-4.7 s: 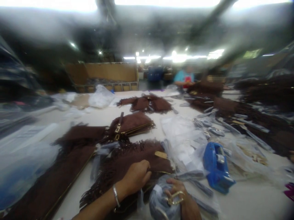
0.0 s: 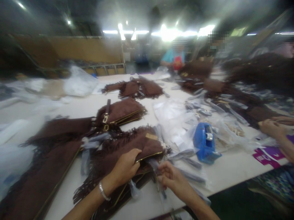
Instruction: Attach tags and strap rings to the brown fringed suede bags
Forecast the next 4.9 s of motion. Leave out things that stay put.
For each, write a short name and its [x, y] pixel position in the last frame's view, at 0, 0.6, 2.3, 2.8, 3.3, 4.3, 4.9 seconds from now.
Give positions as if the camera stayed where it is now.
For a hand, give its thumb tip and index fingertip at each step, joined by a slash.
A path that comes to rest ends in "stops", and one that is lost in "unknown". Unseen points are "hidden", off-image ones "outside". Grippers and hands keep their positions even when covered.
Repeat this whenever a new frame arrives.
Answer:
brown fringed suede bag: [125, 159] [128, 156] [121, 158] [88, 155] [61, 152] [98, 136] [98, 136]
brown fringed suede bag: hidden hidden hidden [131, 162] [131, 162] [128, 159] [130, 155]
left hand: [136, 163]/[143, 154] [144, 168]/[148, 155] [149, 162]/[148, 151] unknown
right hand: [159, 180]/[159, 172] [143, 160]/[139, 161] unknown

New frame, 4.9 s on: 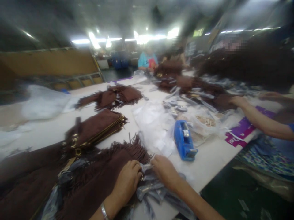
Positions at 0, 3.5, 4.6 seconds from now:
brown fringed suede bag: [101, 182] [102, 191] [102, 191]
brown paper tag with string: hidden [189, 124] [165, 153]
brown paper tag with string: hidden [193, 122] [167, 153]
right hand: [155, 168]/[153, 168] [200, 120]/[197, 123] [168, 148]/[168, 148]

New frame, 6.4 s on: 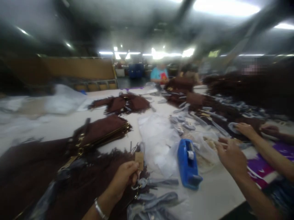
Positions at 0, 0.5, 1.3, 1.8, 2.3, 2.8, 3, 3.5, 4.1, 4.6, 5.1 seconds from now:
brown fringed suede bag: [94, 186] [94, 186] [94, 186] [94, 186] [94, 186] [94, 186] [94, 186] [94, 186] [94, 186] [94, 186] [91, 197]
brown paper tag with string: [139, 160] [147, 164] [159, 180] [166, 190] [166, 189] [161, 174] [160, 173] [165, 180] [169, 182] [161, 189] [181, 192]
left hand: [139, 163]/[138, 174] [135, 170]/[144, 181] [136, 205]/[137, 211] [141, 198]/[139, 206] [148, 195]/[147, 202] [148, 181]/[153, 176] [151, 194]/[155, 199] [149, 201]/[146, 207] [145, 210]/[146, 203] [144, 207]/[144, 201] [142, 188]/[145, 184]
right hand: [210, 142]/[211, 140] [144, 168]/[147, 170] [165, 182]/[166, 176] [184, 185]/[179, 180] [170, 188]/[170, 194] [163, 179]/[162, 180] [162, 178]/[161, 179] [166, 183]/[168, 184] [171, 185]/[172, 185] [147, 212]/[144, 209] [178, 187]/[178, 190]

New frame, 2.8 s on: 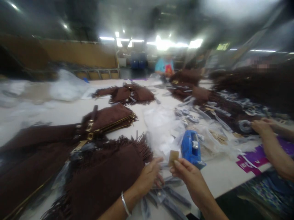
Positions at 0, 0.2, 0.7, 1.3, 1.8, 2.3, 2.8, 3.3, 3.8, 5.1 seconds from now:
brown fringed suede bag: [106, 177] [106, 177] [106, 177] [106, 177] [106, 177] [107, 172] [110, 174] [109, 171] [109, 170] [109, 173]
brown paper tag with string: [174, 158] [172, 157] [174, 164] [177, 166] [171, 171] [190, 174] [174, 178] hidden hidden hidden
left hand: [160, 163]/[163, 160] [163, 174]/[165, 179] [159, 180]/[156, 185] [155, 187]/[155, 181] [155, 184]/[154, 180] [151, 170]/[153, 167] [148, 158]/[146, 161] [143, 158]/[141, 159] [142, 157]/[140, 158] [139, 156]/[140, 156]
right hand: [175, 162]/[172, 163] [174, 161]/[172, 162] [175, 167]/[175, 168] [179, 169]/[178, 170] [159, 188]/[156, 185] [187, 170]/[185, 173] [171, 172]/[169, 175] [154, 162]/[153, 166] [153, 161]/[151, 165] [148, 165]/[146, 168]

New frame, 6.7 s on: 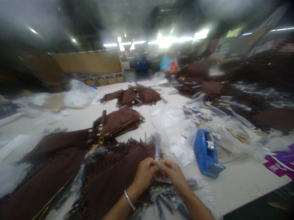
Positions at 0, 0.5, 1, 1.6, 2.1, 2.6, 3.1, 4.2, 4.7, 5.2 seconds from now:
brown paper tag with string: hidden hidden [164, 168] hidden hidden hidden hidden [167, 158] hidden hidden
clear plastic bag of paper tags: [235, 136] [235, 136] [235, 136] [235, 136] [235, 136] [235, 136] [235, 136] [235, 136] [241, 136] [244, 135]
left hand: [158, 167]/[158, 168] [158, 166]/[157, 169] [154, 173]/[160, 175] [156, 173]/[159, 160] [158, 177]/[162, 156] [155, 161]/[154, 164] [161, 147]/[163, 141] unknown
right hand: [159, 163]/[159, 168] [162, 164]/[162, 168] [168, 173]/[166, 169] [169, 172]/[164, 172] [161, 179]/[155, 171] [168, 166]/[167, 171] [167, 175]/[166, 177] [273, 172]/[261, 167] [263, 160]/[253, 156] [250, 170]/[241, 166]

